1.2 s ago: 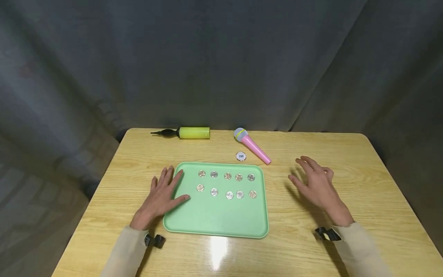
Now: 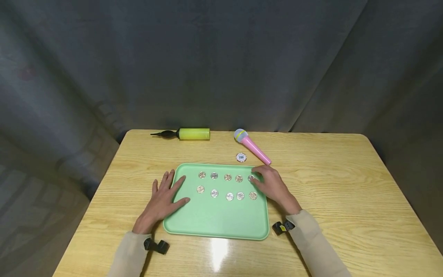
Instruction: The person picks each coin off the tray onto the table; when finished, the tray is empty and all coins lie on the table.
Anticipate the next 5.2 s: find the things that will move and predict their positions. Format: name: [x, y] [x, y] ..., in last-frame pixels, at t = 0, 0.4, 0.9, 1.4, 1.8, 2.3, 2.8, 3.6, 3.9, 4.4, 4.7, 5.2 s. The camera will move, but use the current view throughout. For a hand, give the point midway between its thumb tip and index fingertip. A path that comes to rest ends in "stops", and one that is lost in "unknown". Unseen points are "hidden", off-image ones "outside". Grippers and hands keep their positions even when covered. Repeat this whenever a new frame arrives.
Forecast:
silver coin: [251, 178] [251, 179] [252, 178] [252, 179] [251, 180] [251, 180] [252, 180] [266, 177] [273, 178] stops
right hand: [254, 176] [253, 178] [252, 180] [251, 181] [252, 180] [252, 181] [255, 178] [271, 176] [279, 176] [282, 177] stops

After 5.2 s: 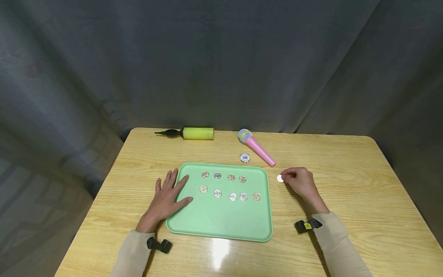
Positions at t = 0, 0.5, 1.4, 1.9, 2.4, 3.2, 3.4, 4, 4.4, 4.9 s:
right hand: [287, 177] [287, 176] [260, 173] [247, 177] [242, 178] stops

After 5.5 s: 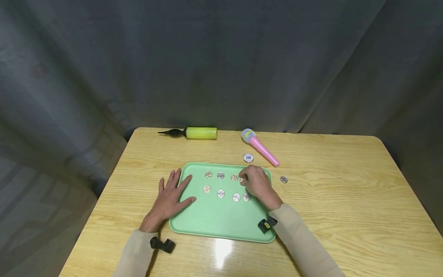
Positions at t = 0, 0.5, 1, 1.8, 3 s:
pale gold coin: [242, 179] [242, 180] [243, 179] [244, 179] [252, 177]
right hand: [242, 182] [243, 181] [243, 182] [245, 181] [255, 177]

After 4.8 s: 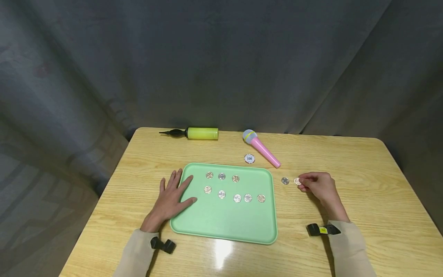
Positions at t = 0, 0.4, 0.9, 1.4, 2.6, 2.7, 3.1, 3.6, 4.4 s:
right hand: [305, 180] [304, 181] [306, 180] [305, 174] [256, 174] [254, 175] [246, 176] [239, 177] [234, 179]

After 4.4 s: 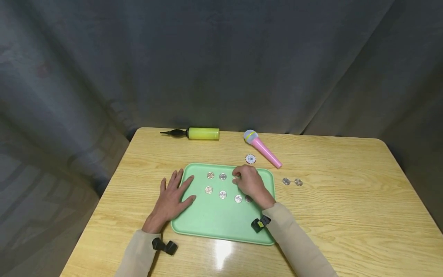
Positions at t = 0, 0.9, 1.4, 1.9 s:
right hand: [235, 179] [236, 180] [238, 179] [245, 177]

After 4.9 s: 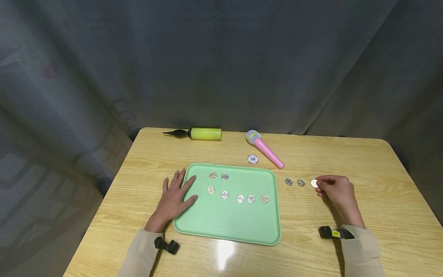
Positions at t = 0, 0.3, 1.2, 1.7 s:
right hand: [322, 183] [322, 183] [306, 176] [284, 174]

